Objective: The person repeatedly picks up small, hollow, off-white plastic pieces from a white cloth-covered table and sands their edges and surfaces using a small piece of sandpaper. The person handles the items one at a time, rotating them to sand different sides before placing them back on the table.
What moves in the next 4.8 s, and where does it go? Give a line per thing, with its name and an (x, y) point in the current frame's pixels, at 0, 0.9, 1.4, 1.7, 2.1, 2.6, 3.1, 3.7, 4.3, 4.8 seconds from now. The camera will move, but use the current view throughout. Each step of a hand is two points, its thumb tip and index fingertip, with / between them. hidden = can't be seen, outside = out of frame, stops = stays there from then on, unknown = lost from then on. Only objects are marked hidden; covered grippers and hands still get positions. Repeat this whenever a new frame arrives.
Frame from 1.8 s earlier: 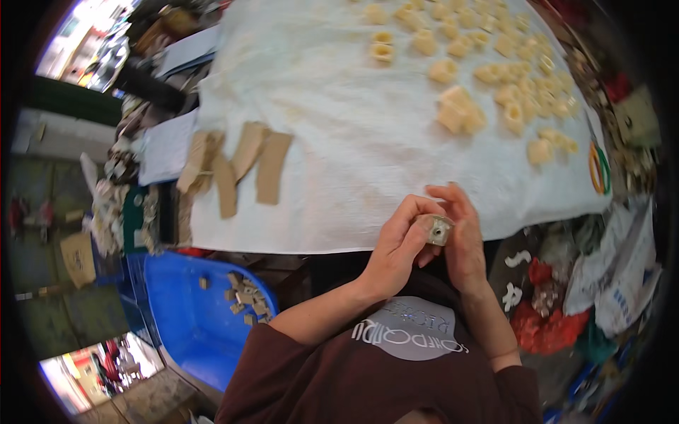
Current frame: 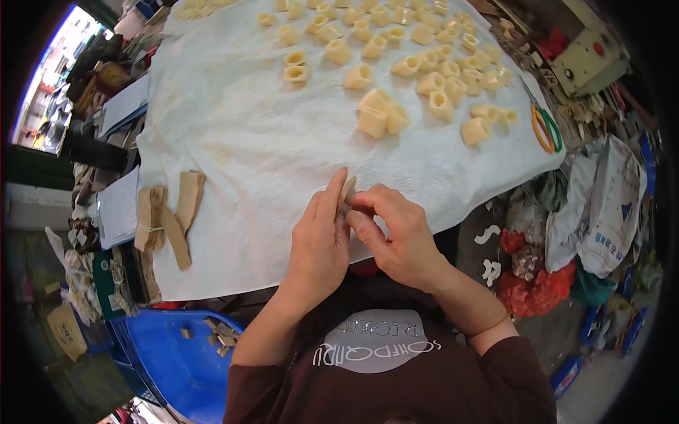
hollow off-white plastic heel block: (371, 122) (371, 122) (371, 122) (371, 122) (371, 122) (371, 122) (371, 122) (366, 146) (344, 185) (362, 243)
pair of hollow off-white plastic heel blocks: (386, 109) (386, 109) (386, 109) (386, 109) (386, 109) (386, 109) (386, 109) (370, 125) (367, 130) (367, 130)
curved brown strip: (347, 193) (384, 193) (369, 214) (370, 179) (387, 198) (361, 197) (500, 160) (478, 173) (449, 203) (400, 248)
curved brown strip with printed characters: hidden hidden (381, 264) (369, 189) (380, 193) (393, 198) stops
clear plastic film scrap: hidden hidden (403, 211) (500, 244) (467, 279) hidden hidden hidden hidden hidden
left hand: (341, 214)/(344, 171) (369, 219)/(373, 170) (346, 184)/(364, 175) (337, 178)/(337, 163) (353, 223)/(349, 193) (326, 228)/(331, 205) (354, 214)/(363, 196) (357, 160)/(367, 136) (343, 203)/(344, 165) (366, 261)/(369, 224)
right hand: (353, 219)/(354, 206) (383, 213)/(382, 207) (420, 219)/(418, 216) (505, 231)/(506, 227) (478, 208)/(485, 201) (379, 214)/(380, 206) (491, 166)/(495, 157) (472, 174)/(473, 170) (443, 203)/(446, 192) (391, 258)/(398, 244)

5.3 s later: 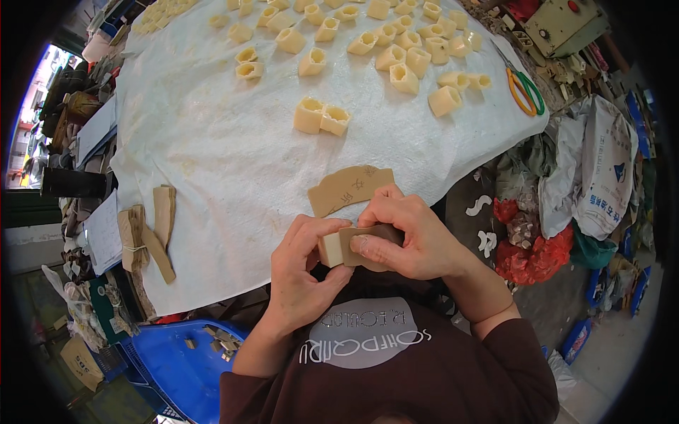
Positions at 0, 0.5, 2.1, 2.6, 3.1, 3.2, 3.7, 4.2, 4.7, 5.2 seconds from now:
hollow off-white plastic heel block: (333, 249) (336, 249) (343, 239) (330, 229) (346, 254) (347, 257) (356, 247) (355, 252) (344, 231) (348, 240)
curved brown strip: (367, 243) (370, 243) (374, 233) (361, 222) (402, 223) (397, 225) (404, 220) (381, 223) (369, 229) (372, 226)
left hand: (348, 262)/(345, 224) (350, 264)/(347, 226) (355, 255)/(350, 214) (342, 242)/(335, 220) (351, 272)/(339, 257) (353, 276)/(341, 261) (369, 263)/(352, 244) (365, 275)/(355, 256) (369, 252)/(331, 203) (357, 266)/(343, 209)
right hand: (362, 249)/(363, 235) (366, 247)/(369, 235) (369, 255)/(356, 213) (356, 295)/(364, 272) (380, 243)/(374, 230) (378, 242)/(371, 232) (377, 236)/(372, 226) (370, 236)/(373, 224) (371, 226)/(384, 213) (363, 222)/(375, 216)

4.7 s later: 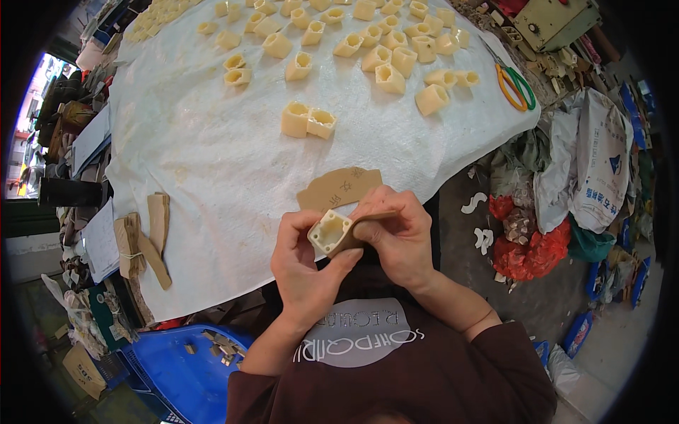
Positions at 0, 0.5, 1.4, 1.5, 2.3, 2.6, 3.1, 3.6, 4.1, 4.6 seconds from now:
hollow off-white plastic heel block: (331, 233) (334, 242) (309, 232) (308, 228) (321, 239) (321, 237) (323, 239) (330, 243) (322, 237) (317, 237)
curved brown strip: (355, 231) (358, 228) (336, 267) (332, 270) (339, 282) (335, 279) (336, 281) (346, 284) (333, 280) (337, 277)
left hand: (357, 253)/(317, 207) (345, 268)/(330, 212) (326, 240)/(295, 216) (325, 240)/(296, 214) (335, 252)/(310, 225) (335, 250)/(308, 221) (336, 251)/(309, 223) (342, 255)/(313, 228) (336, 252)/(308, 221) (333, 250)/(298, 225)
right hand: (357, 227)/(369, 214) (349, 224)/(361, 218) (346, 288)/(362, 283) (342, 298)/(355, 290) (343, 245)/(356, 239) (354, 243)/(351, 240) (351, 242)/(356, 237) (343, 253)/(364, 243) (351, 251)/(352, 241) (365, 230)/(360, 221)

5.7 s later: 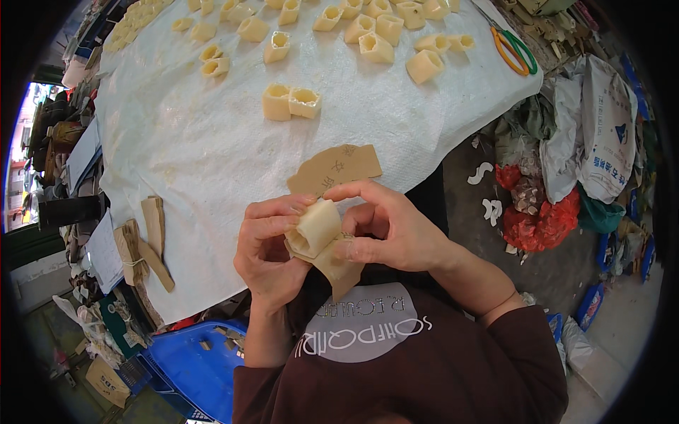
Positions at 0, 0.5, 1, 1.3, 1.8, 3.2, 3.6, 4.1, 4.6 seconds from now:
hollow off-white plastic heel block: (314, 230) (321, 232) (310, 223) (316, 227) (311, 220) (333, 248) (331, 235) (320, 219) (328, 230)
curved brown strip: (341, 269) (346, 269) (335, 271) (346, 270) (342, 266) (354, 230) (354, 208) (351, 216) (356, 217)
left hand: (329, 238)/(295, 223) (337, 244)/(303, 222) (329, 235)/(286, 211) (332, 241)/(295, 213) (332, 243)/(288, 204) (349, 269)/(330, 225) (351, 259)/(332, 212) (348, 239)/(314, 198) (352, 252)/(327, 205)
right hand: (347, 255)/(328, 202) (343, 233)/(345, 217) (343, 234)/(336, 200) (343, 234)/(337, 211) (340, 242)/(332, 216) (347, 226)/(357, 214) (346, 214)/(354, 202) (353, 218)/(358, 201) (350, 217)/(356, 208)

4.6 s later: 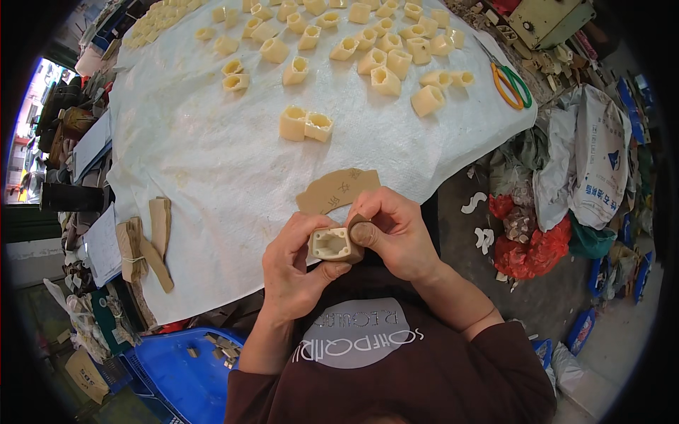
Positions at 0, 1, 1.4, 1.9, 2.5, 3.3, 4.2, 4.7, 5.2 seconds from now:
hollow off-white plastic heel block: (332, 244) (331, 236) (334, 231) (336, 235) (342, 235) (333, 229) (320, 215) (331, 229) (335, 227)
curved brown strip: (358, 233) (338, 229) (337, 234) (338, 240) (344, 239) (336, 229) (308, 220) (321, 231) (323, 228)
left hand: (352, 265)/(332, 221) (349, 243)/(328, 210) (355, 246)/(328, 217) (352, 245)/(325, 224) (363, 241)/(329, 234) (358, 221)/(327, 222) (335, 234)/(301, 200) (346, 255)/(312, 207) (342, 258)/(320, 205)
right hand: (354, 232)/(359, 226) (341, 254)/(355, 235) (349, 250)/(364, 233) (350, 231)/(356, 229) (360, 211)/(334, 190) (348, 223)/(334, 199) (351, 233)/(343, 180) (346, 238)/(333, 206) (363, 230)/(335, 207)

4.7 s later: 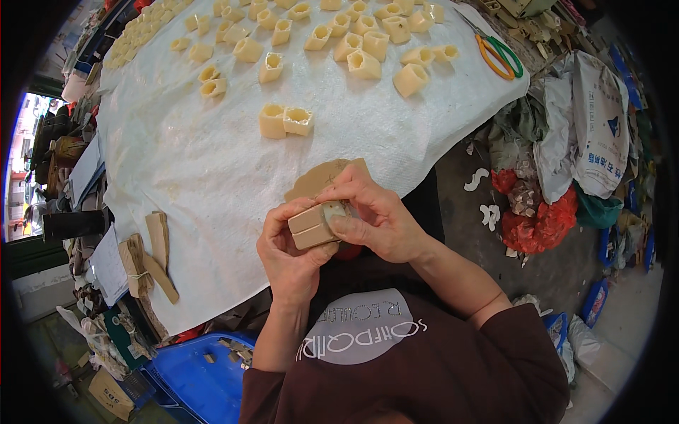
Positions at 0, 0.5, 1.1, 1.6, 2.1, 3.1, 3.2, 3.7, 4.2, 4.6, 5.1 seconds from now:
hollow off-white plastic heel block: (319, 225) (323, 223) (313, 220) (327, 228) (323, 234) (313, 242) (314, 243) (323, 245) (322, 235) (314, 197) (318, 202)
curved brown strip: (310, 228) (311, 226) (325, 229) (332, 222) (326, 234) (316, 251) (317, 252) (319, 239) (322, 230) (321, 198) (316, 190)
left hand: (337, 250)/(299, 204) (333, 254)/(306, 202) (312, 248)/(306, 169) (340, 247)/(342, 187) (321, 239)/(334, 192) (294, 222)/(325, 207) (287, 220)/(324, 207) (283, 215)/(322, 199) (305, 223)/(316, 189) (303, 224)/(274, 175) (317, 220)/(314, 178)
right hand: (336, 233)/(319, 201) (350, 224)/(321, 202) (334, 249)/(303, 202) (333, 222)/(315, 212) (330, 235)/(310, 219) (323, 243)/(302, 227) (325, 237)/(303, 226) (324, 226)/(314, 230) (327, 213)/(310, 218) (327, 225)/(309, 179) (336, 218)/(324, 183)

